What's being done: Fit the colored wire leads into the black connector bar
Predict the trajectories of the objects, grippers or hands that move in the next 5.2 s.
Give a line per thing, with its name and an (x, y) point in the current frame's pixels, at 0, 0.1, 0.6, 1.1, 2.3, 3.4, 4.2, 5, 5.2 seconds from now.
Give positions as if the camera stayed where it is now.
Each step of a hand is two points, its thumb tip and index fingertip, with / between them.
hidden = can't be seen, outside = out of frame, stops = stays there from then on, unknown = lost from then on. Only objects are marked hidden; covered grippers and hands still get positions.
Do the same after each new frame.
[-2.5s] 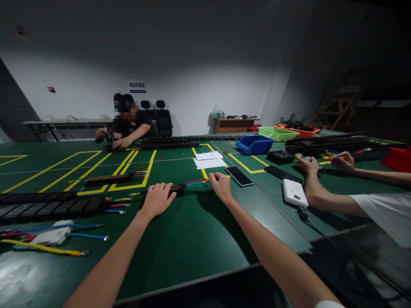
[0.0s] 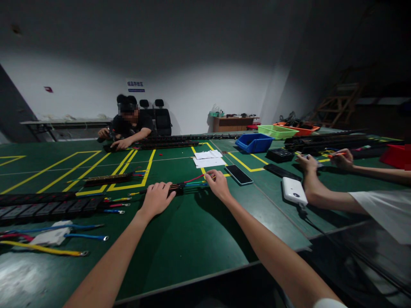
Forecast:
right hand: (207, 175)/(206, 175) (205, 175)/(205, 172) (205, 178)/(205, 183) (209, 174)/(207, 177) (206, 181)/(208, 187) (204, 176)/(209, 184) (203, 179)/(209, 188) stops

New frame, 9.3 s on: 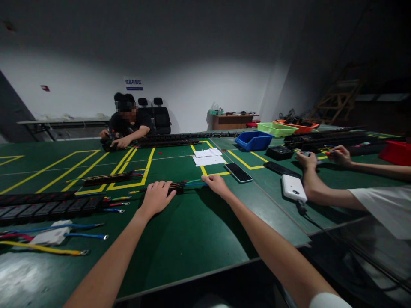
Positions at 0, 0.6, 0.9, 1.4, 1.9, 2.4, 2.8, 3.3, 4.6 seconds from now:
right hand: (202, 176)/(209, 185) (203, 175)/(208, 185) (203, 175)/(208, 185) (203, 176)/(209, 186) (203, 175)/(210, 186) (204, 174)/(204, 175) (204, 178)/(203, 173) (203, 178)/(203, 172) (207, 178)/(206, 178)

